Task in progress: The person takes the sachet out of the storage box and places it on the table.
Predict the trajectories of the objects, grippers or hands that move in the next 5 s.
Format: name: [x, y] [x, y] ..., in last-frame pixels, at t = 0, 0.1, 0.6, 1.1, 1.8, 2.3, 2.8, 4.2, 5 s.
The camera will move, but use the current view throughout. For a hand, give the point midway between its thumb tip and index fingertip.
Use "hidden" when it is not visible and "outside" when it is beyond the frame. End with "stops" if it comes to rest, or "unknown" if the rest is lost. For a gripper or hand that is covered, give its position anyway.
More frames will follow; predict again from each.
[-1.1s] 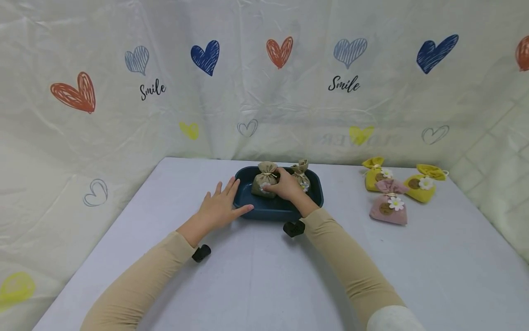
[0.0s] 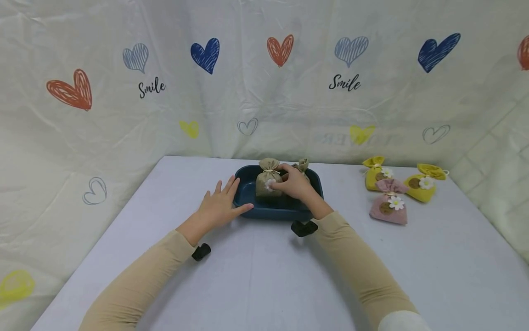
beige burlap sachet with white flower: [268, 180] [268, 180] [272, 182] [276, 182] [288, 181] [297, 182] [311, 180] [362, 176] [392, 177]
right hand: [279, 177] [279, 177] [284, 178] [289, 179] [303, 180] [312, 181] [328, 177] [380, 174] [411, 176]

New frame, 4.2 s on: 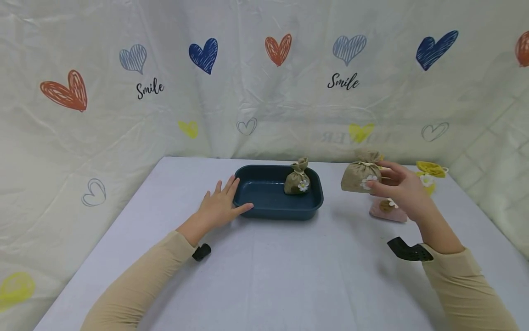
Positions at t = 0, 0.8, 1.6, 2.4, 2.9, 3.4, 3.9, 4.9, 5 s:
beige burlap sachet with white flower: [361, 175] [391, 175] [416, 179] [434, 186] [441, 196] [441, 204] [440, 206] stops
right hand: [379, 173] [410, 175] [438, 179] [453, 183] [455, 191] [455, 199] [461, 206] [463, 209] [464, 209]

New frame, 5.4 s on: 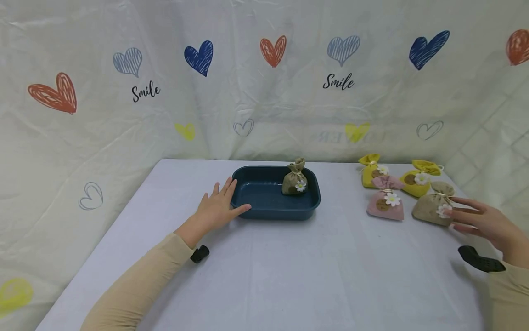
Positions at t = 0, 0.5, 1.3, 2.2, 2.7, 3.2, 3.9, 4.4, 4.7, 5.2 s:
right hand: [458, 206] [465, 199] [460, 187] [431, 172] [407, 169] [375, 173] [335, 173] [318, 171] [312, 168] [312, 165]

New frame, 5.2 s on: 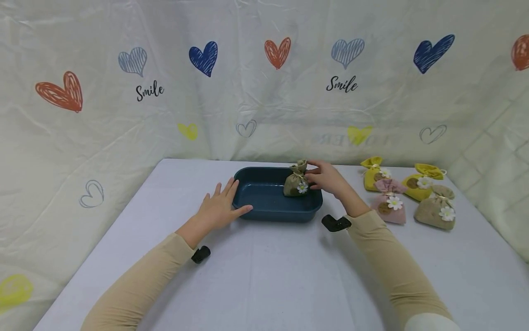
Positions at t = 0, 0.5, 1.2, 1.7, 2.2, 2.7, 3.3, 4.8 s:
beige burlap sachet with white flower: [296, 181] [295, 182] [289, 184] [280, 186] [280, 186] [280, 186] [280, 185] [293, 177]
right hand: [314, 167] [312, 167] [304, 170] [298, 173] [295, 179] [291, 185] [291, 183] [305, 175]

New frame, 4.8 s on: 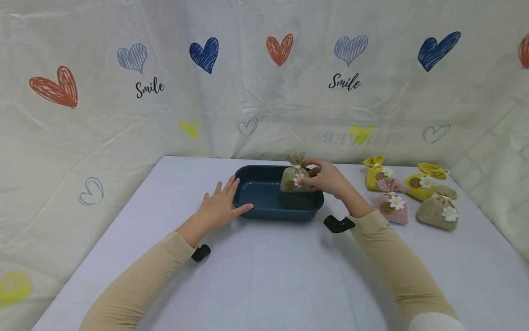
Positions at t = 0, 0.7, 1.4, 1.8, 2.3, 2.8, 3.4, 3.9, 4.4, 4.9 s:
beige burlap sachet with white flower: [294, 176] [311, 176] [335, 176] [348, 178] [367, 181] [385, 183] [412, 185] [435, 186] [455, 190] [470, 194]
right hand: [306, 174] [323, 174] [349, 175] [363, 177] [384, 180] [404, 184] [429, 183] [456, 182] [482, 186] [493, 191]

